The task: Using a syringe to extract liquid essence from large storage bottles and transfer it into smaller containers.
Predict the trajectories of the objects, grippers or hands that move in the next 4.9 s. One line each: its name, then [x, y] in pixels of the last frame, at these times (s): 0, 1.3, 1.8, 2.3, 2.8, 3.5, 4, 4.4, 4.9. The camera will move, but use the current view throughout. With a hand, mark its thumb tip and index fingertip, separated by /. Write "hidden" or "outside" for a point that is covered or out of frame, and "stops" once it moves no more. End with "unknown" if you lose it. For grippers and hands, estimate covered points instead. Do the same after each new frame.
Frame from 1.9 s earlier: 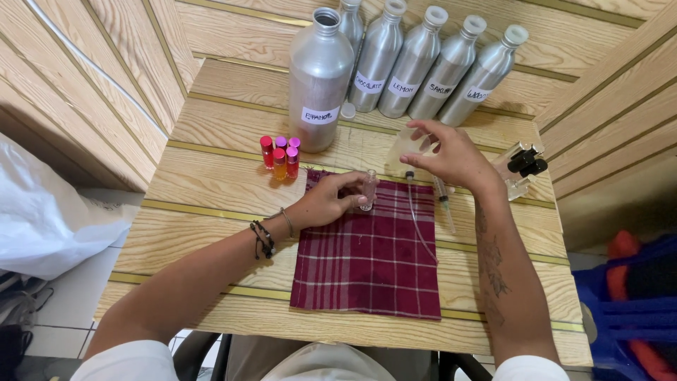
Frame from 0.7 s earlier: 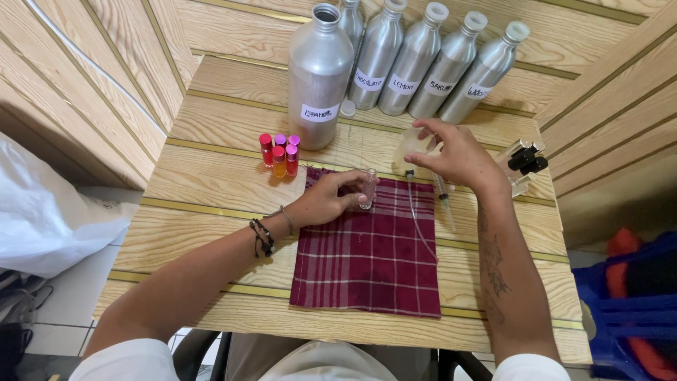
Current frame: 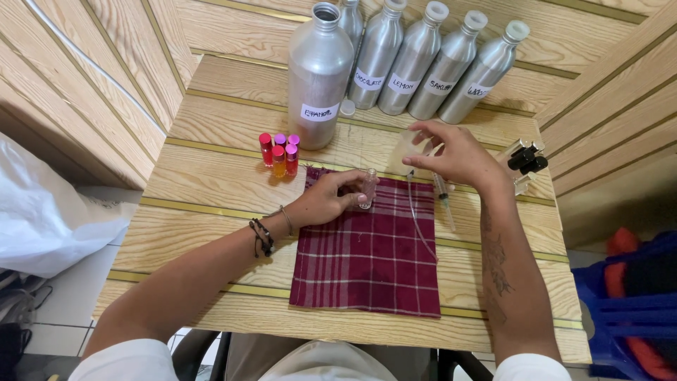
translucent plastic measuring cup: [410, 151] [416, 152] [440, 144] [422, 154] [428, 144] [429, 141] [424, 148] [414, 157] [410, 160]
left hand: [370, 198]/[378, 183] [368, 196]/[374, 176] [367, 194]/[372, 173] [365, 188]/[372, 170] [364, 188]/[371, 166] [365, 195]/[372, 168] stops
right hand: [406, 164]/[412, 132] [419, 167]/[423, 127] [442, 148]/[452, 112] [427, 157]/[425, 128] [432, 149]/[437, 125] [423, 162]/[439, 123] [419, 168]/[441, 128] [407, 182]/[427, 141] [406, 185]/[422, 144]

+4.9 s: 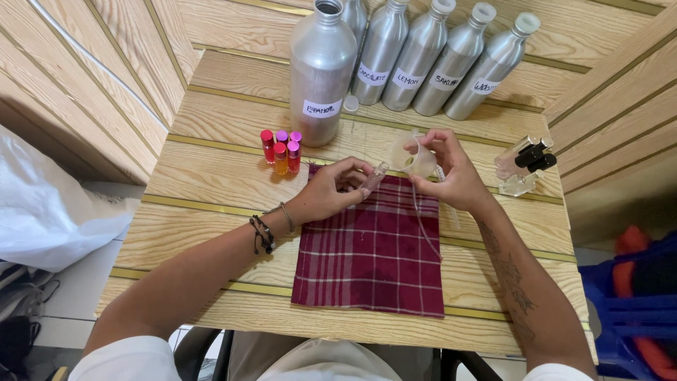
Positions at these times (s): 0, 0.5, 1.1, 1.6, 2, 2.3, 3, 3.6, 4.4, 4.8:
right hand: [409, 182]/[425, 141] [412, 182]/[426, 143] [414, 180]/[423, 140] [416, 177]/[422, 140] [416, 180]/[419, 143] [417, 180]/[421, 142] [419, 181]/[418, 145] [419, 180]/[418, 146] stops

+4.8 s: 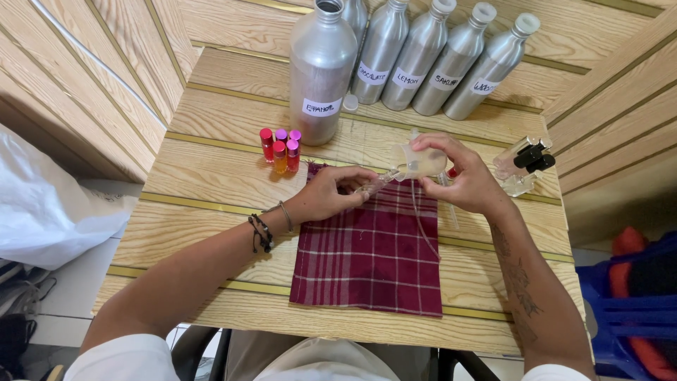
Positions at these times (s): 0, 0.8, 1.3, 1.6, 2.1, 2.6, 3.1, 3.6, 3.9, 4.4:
small clear glass vial: [378, 183] [378, 184] [377, 184] [376, 185] [375, 186] [375, 187] [370, 186] [371, 188] [372, 193] [373, 197]
translucent plastic measuring cup: [423, 161] [424, 161] [422, 161] [421, 161] [421, 162] [423, 162] [424, 148] [425, 138] [417, 147] [400, 151]
left hand: [370, 195]/[379, 174] [370, 195]/[379, 175] [369, 196]/[379, 176] [368, 197]/[379, 177] [369, 196]/[379, 177] [369, 197]/[379, 177] [368, 196]/[379, 176] [373, 201]/[377, 177] [374, 208]/[379, 182] [372, 212]/[380, 190]
right hand: [418, 182]/[415, 150] [418, 183]/[415, 151] [419, 182]/[413, 151] [418, 182]/[413, 150] [419, 182]/[413, 151] [419, 183]/[416, 145] [419, 169]/[432, 121] [418, 157]/[428, 124] [407, 164]/[420, 126] [391, 171]/[413, 122]

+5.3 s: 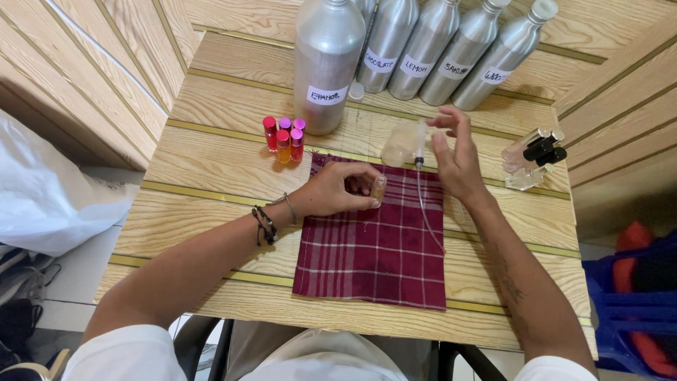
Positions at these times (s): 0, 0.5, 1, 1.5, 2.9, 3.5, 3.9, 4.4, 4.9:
small clear glass vial: [378, 189] [379, 196] [382, 208] stops
aluminium bottle labelled Sakura: [459, 56] [459, 56] [459, 56] [454, 59] [477, 69] [409, 64] [379, 90] [369, 94] [370, 99]
white plastic bottle stopper: outside outside outside outside [522, 37] outside [407, 25] [390, 35] [391, 43]
left hand: [375, 204]/[383, 184] [376, 209]/[387, 188] [380, 223]/[390, 201] [375, 225]/[384, 212] stops
right hand: [433, 132]/[439, 109] [471, 129]/[462, 121] [468, 113]/[474, 91] [474, 29]/outside [455, 70]/[516, 45] [387, 59]/[457, 1] [361, 84]/[406, 29] [345, 91]/[387, 38] [350, 100]/[390, 49]

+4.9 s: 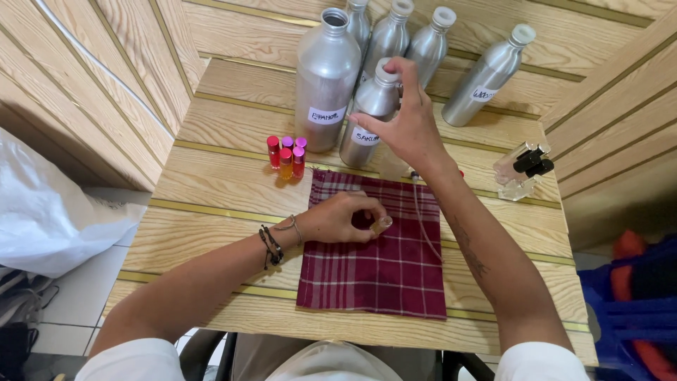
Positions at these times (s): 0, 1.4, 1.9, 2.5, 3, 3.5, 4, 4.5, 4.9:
white plastic bottle stopper: [387, 69] [390, 70] [390, 69] [390, 70] [389, 69] [390, 69] [391, 68] [423, 54] [420, 161]
right hand: [351, 120]/[386, 74] [378, 77]/[390, 64] [390, 74]/[385, 52] [388, 69]/[405, 25] [390, 72]/[403, 22] [383, 76]/[389, 32] [379, 81]/[386, 35] [421, 64]/[422, 37] [415, 174]/[421, 151]

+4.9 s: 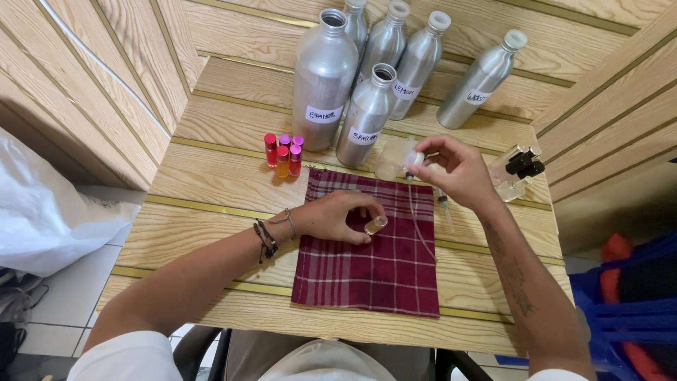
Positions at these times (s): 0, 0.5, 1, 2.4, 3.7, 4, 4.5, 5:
white plastic bottle stopper: [414, 160] [388, 203] [383, 204] stops
syringe with long flexible tube: [409, 155] [409, 155] [409, 155] [587, 32] [459, 50] [461, 50] [455, 52] [457, 55]
right hand: [409, 173]/[415, 150] [386, 214]/[385, 192] [436, 150]/[435, 144] [623, 21]/[605, 16] [497, 39]/[504, 25] [510, 36]/[501, 28] [518, 38]/[494, 35] [545, 49]/[488, 63]

